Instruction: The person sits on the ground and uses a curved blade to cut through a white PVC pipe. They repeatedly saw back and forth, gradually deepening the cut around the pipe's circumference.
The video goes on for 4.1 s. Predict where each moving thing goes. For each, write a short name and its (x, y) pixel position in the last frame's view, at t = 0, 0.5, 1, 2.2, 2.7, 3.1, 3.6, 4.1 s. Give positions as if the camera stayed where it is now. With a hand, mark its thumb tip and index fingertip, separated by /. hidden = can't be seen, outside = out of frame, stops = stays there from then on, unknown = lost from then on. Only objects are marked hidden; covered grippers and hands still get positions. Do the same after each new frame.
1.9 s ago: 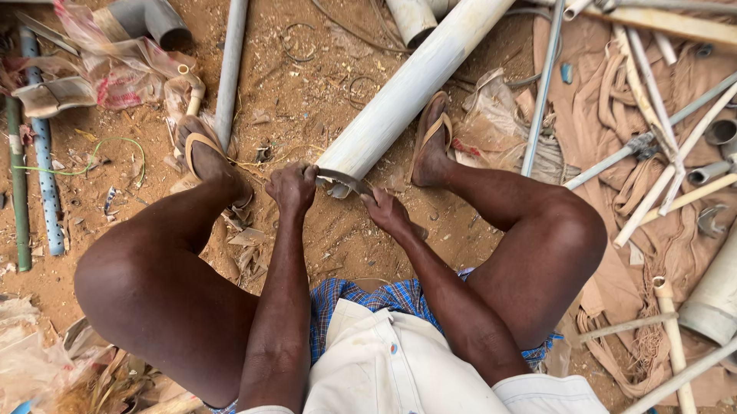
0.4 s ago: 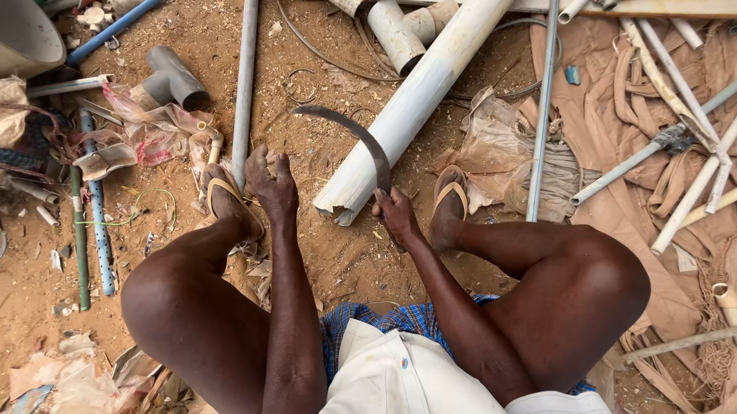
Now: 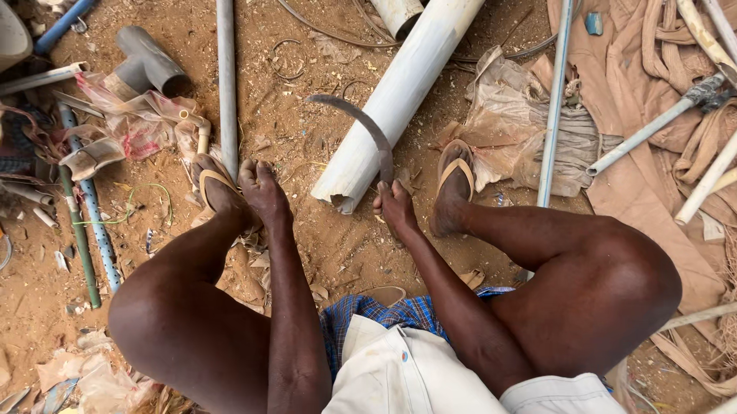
curved sickle blade: (379, 138) (394, 136) (392, 136) (382, 153) (409, 128) (383, 173) (371, 170) (367, 176)
large white PVC pipe with jagged end: (401, 92) (401, 92) (376, 100) (382, 107) (388, 104) (390, 114) (375, 113) (376, 119)
left hand: (261, 163)/(253, 158) (304, 189)/(296, 180) (325, 188)/(314, 175) (343, 202)/(342, 190) (348, 205)/(347, 198) (346, 200)/(350, 197) (337, 198)/(339, 195) (337, 205)/(338, 198)
right hand: (383, 184)/(380, 195) (389, 178)/(388, 178) (392, 180)/(390, 182) (398, 186)/(402, 174) (419, 162)/(428, 153) (403, 196)/(409, 188) (385, 199)/(393, 190) (378, 209)/(388, 200)

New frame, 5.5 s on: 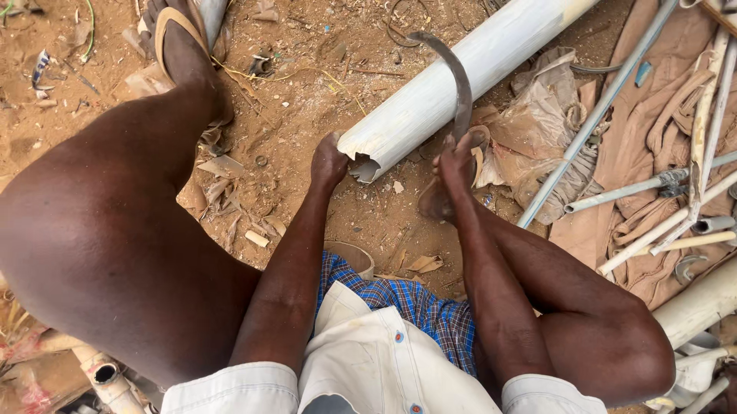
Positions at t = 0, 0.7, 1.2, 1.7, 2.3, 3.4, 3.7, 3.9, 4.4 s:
curved sickle blade: (462, 86) (455, 97) (465, 95) (457, 93) (456, 98) (426, 119) (417, 129) (397, 147) (409, 142)
large white PVC pipe with jagged end: (451, 83) (453, 82) (460, 78) (461, 79) (458, 84) (485, 84) stops
left hand: (345, 144)/(343, 138) (343, 146)/(346, 138) (344, 142)/(346, 139) (348, 148)/(347, 139) (342, 150)/(346, 151) (363, 93)/(353, 78) (403, 91)/(396, 69) (392, 109)/(384, 95) (398, 107)/(391, 101)
right hand: (446, 139)/(452, 139) (448, 144)/(455, 143) (456, 142)/(464, 141) (445, 148)/(458, 145) (448, 147)/(459, 142) (428, 163)/(438, 160) (416, 169)/(426, 163) (398, 176)/(407, 169) (406, 169)/(414, 164)

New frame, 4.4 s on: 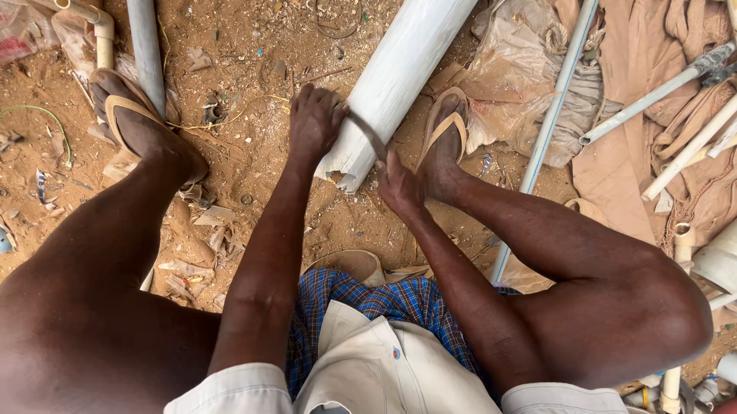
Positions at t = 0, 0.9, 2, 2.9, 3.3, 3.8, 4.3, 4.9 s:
curved sickle blade: (372, 137) (377, 140) (398, 118) (401, 118) (378, 145) (397, 120) (374, 148) (387, 119)
left hand: (345, 108)/(337, 103) (358, 113)/(350, 103) (386, 84)/(376, 73) (390, 92)/(381, 82) (358, 127)/(348, 116) (386, 92)/(379, 80) (356, 132)/(346, 123) (373, 99)/(361, 91)
right hand: (380, 164)/(388, 154) (385, 164)/(396, 157) (395, 149)/(405, 143) (398, 153)/(406, 150) (388, 172)/(396, 166) (397, 153)/(402, 149) (388, 177)/(395, 166) (390, 155)/(397, 153)

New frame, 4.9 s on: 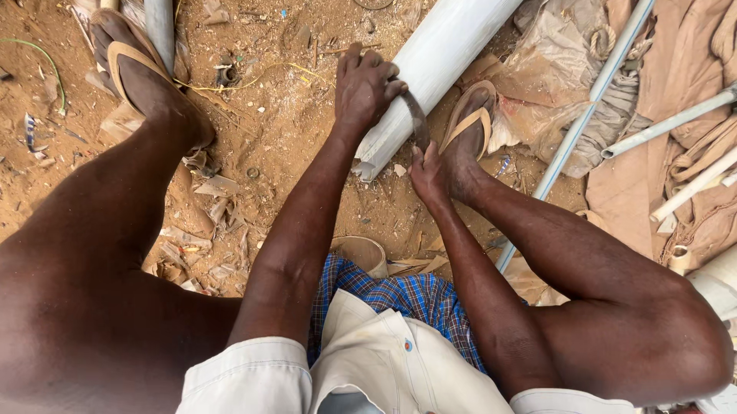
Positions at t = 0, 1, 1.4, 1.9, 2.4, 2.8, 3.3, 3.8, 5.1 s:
curved sickle blade: (417, 115) (420, 121) (393, 141) (414, 115) (398, 129) (391, 138) (430, 95) (382, 141) (384, 140)
left hand: (407, 94)/(395, 83) (410, 89)/(400, 78) (378, 117)/(366, 108) (398, 85)/(388, 82) (379, 100)/(370, 101) (371, 114)/(360, 105) (416, 61)/(404, 55) (356, 123)/(345, 118) (363, 118)/(351, 109)
right hand: (413, 153)/(419, 151) (416, 155)/(425, 149) (403, 168)/(413, 160) (413, 147)/(420, 145) (405, 156)/(415, 151) (403, 161)/(407, 160) (430, 122)/(428, 129) (393, 166)/(400, 165) (392, 164)/(400, 162)

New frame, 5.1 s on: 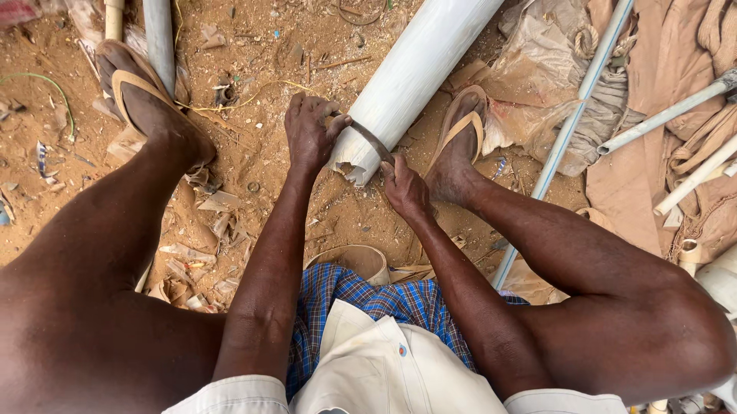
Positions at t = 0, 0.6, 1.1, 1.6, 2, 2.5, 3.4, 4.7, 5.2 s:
curved sickle blade: (373, 140) (405, 96) (361, 142) (414, 89) (374, 125) (374, 137) (365, 144) (365, 146) (394, 106)
left hand: (350, 120)/(339, 112) (396, 65)/(382, 53) (336, 126)/(326, 118) (402, 54)/(388, 49) (346, 107)/(334, 102) (346, 117)/(336, 115) (338, 129)/(328, 125) (333, 128)/(321, 131) (364, 77)/(351, 73)
right hand: (383, 164)/(391, 162) (405, 125)/(406, 134) (373, 166)/(380, 161) (410, 120)/(409, 130) (387, 154)/(396, 150) (385, 157)/(393, 154) (379, 169)/(387, 164) (379, 172)/(387, 173) (404, 131)/(411, 130)

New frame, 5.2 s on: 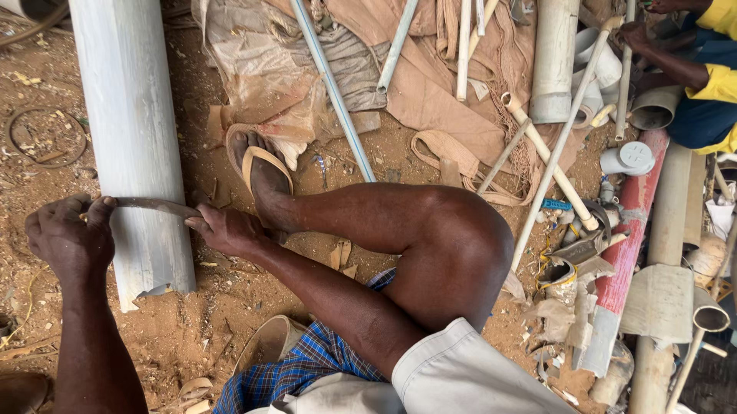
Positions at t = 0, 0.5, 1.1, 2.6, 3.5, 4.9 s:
curved sickle blade: (165, 206) (171, 259) (176, 190) (169, 241) (164, 185) (163, 196)
left hand: (108, 207)/(94, 213) (118, 275)/(112, 282) (124, 188)/(108, 191) (117, 248)/(104, 252) (115, 178)/(98, 177) (110, 191)/(99, 193)
right hand: (190, 221)/(202, 210) (200, 268)/(216, 261) (200, 213)/(215, 206) (207, 253)/(211, 243) (191, 209)/(207, 209) (195, 216)/(207, 207)

